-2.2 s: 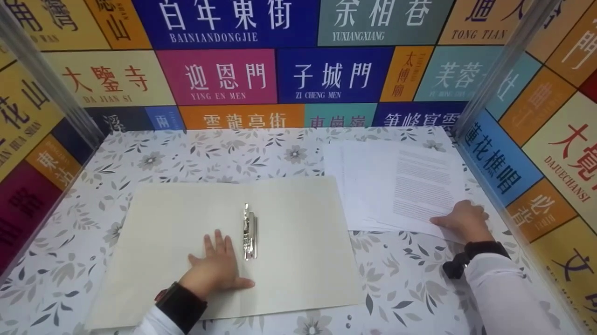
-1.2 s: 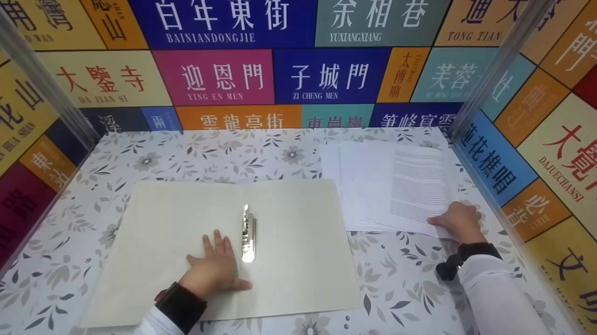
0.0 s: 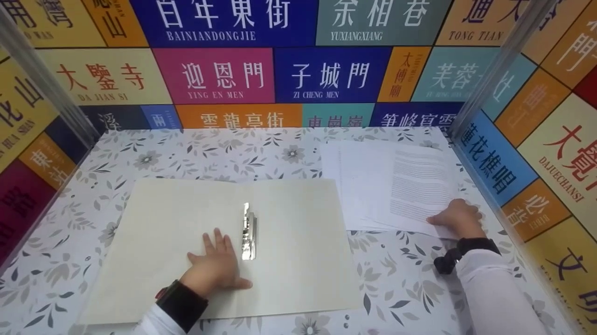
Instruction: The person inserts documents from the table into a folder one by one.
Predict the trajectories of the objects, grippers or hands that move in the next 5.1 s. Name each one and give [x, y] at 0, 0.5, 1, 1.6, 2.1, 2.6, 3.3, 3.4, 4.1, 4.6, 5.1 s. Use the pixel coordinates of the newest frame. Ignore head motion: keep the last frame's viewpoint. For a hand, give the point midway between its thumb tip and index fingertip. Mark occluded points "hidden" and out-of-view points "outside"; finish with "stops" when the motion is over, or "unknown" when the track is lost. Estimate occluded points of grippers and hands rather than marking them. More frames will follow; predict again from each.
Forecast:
printed white sheet: [418, 186] [418, 184] [417, 186] [417, 185] [417, 185] [416, 186] [414, 186] [414, 186] [420, 176] [418, 159] [395, 165]
right hand: [446, 211] [444, 211] [447, 207] [455, 202] [449, 211] [447, 211] [464, 204] [464, 202] [473, 187] [475, 178] unknown

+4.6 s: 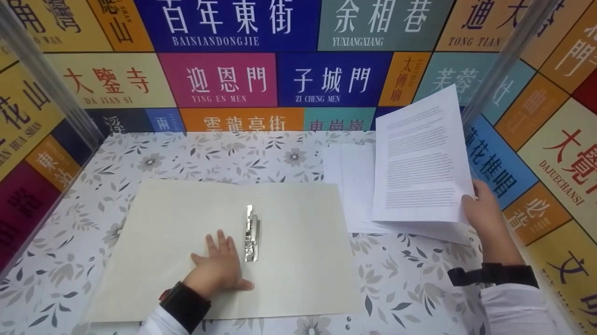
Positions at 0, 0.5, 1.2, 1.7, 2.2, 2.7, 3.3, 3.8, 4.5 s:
printed white sheet: [419, 162] [395, 168] [360, 176] [339, 202] [321, 220] [312, 230] [305, 233] [302, 237] [298, 245]

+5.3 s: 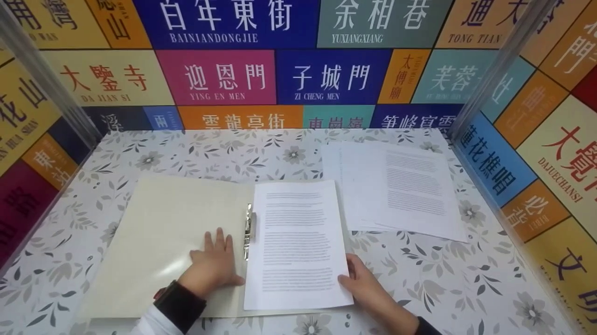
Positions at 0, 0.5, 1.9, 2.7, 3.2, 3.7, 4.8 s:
right hand: [345, 260] [344, 256] [372, 232] [430, 193] [444, 198] [444, 202] [443, 203]

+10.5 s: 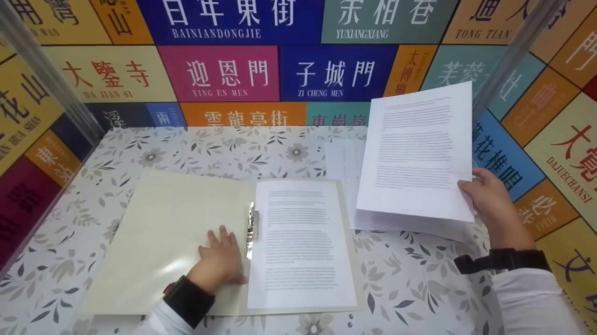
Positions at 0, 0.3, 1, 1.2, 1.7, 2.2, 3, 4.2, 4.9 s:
printed white sheet: hidden hidden [362, 180] [349, 191] [322, 216] [308, 229] [300, 238] stops

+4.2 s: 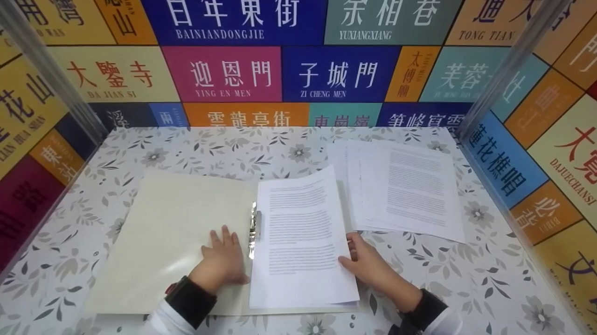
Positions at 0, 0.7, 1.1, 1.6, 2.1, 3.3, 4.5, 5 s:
right hand: [344, 244] [344, 242] [349, 242] [352, 247] [368, 220] [447, 204] [453, 207] [456, 204]

